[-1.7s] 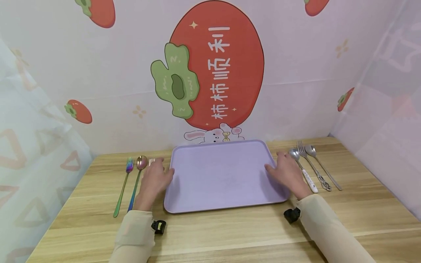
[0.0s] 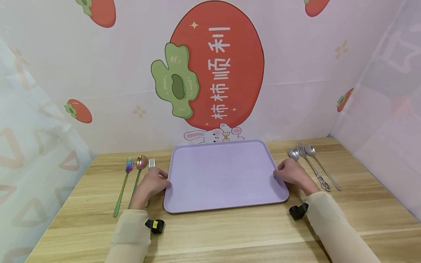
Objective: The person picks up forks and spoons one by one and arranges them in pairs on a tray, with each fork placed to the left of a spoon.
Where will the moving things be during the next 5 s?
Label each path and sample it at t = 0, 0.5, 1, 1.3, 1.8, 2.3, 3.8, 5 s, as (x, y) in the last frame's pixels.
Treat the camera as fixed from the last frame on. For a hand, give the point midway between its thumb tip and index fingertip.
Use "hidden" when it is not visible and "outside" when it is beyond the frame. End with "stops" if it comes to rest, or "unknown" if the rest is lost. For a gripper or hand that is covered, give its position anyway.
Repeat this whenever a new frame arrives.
left hand: (164, 183) (163, 183) (163, 184) (163, 185) (163, 186) (163, 186) (154, 167) (134, 158)

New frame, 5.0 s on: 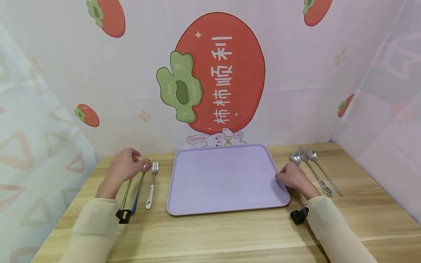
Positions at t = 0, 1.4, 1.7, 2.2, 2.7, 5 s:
left hand: (139, 160) (123, 179) (123, 183) (122, 184) (121, 182) (121, 180)

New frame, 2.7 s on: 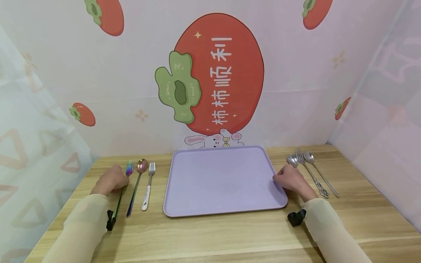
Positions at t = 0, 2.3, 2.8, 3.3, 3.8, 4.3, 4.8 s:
iridescent rainbow fork: (122, 191) (118, 187) (118, 183) (124, 178) (130, 172) (142, 170) (157, 169)

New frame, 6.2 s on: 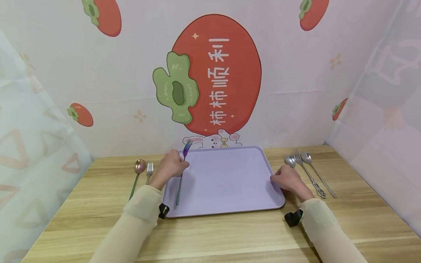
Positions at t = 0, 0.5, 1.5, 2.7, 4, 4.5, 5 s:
iridescent rainbow fork: (182, 172) (185, 177) (185, 184) stops
left hand: (181, 167) (183, 172) (181, 178) (180, 180) stops

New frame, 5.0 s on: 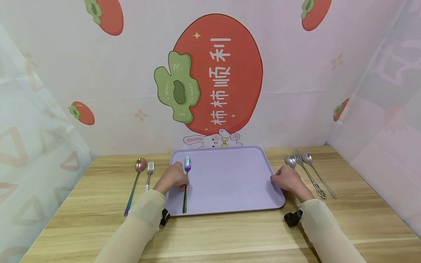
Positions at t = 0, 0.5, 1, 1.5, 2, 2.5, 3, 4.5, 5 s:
left hand: (181, 181) (181, 181) (181, 180) (181, 181) (181, 181) (181, 181) (181, 179) (180, 158) (168, 157)

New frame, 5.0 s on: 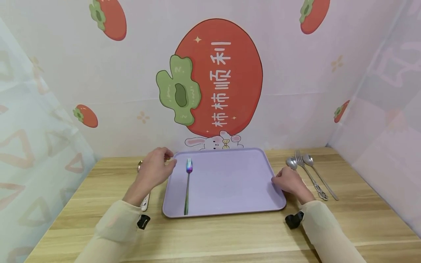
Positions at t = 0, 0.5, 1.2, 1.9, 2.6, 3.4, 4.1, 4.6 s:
left hand: (169, 159) (157, 161) (141, 163) (125, 165) (122, 170) (132, 182) (133, 188) (129, 191)

